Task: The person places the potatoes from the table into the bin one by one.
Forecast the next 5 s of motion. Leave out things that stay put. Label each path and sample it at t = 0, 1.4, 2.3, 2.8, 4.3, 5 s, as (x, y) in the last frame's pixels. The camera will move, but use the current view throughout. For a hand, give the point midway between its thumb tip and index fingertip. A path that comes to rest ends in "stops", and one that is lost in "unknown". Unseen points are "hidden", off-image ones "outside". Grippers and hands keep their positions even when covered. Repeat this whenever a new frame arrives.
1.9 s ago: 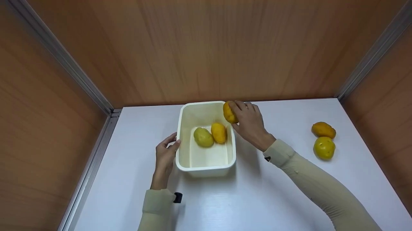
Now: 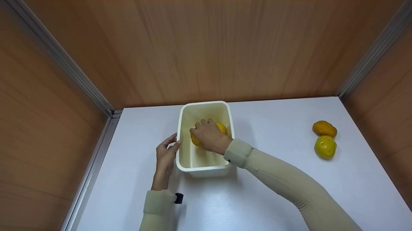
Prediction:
orange-brown potato: (198, 137) (196, 150) (202, 158) stops
right hand: (194, 137) (190, 148) (197, 150) (200, 143) (251, 126) (273, 132)

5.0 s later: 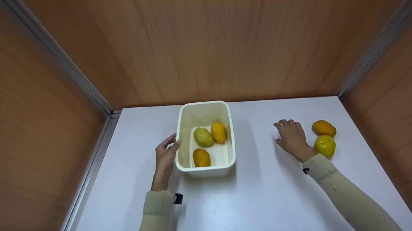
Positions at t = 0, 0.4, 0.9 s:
right hand: (273, 132) (288, 137) (307, 142)

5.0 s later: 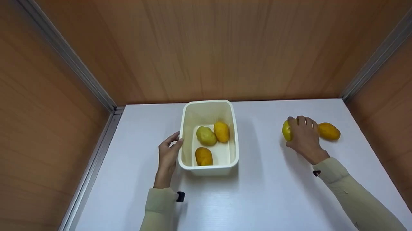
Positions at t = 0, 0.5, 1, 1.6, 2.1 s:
round yellow-green potato: (292, 130) (277, 122) (264, 119) (248, 117) (230, 119)
right hand: (286, 131) (271, 124) (257, 121) (241, 119) (223, 122)

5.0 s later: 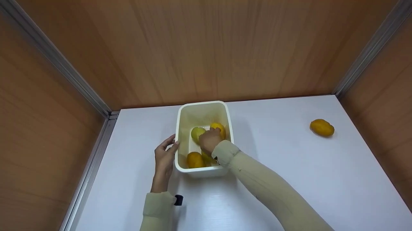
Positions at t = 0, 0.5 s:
right hand: (205, 148) (207, 132)

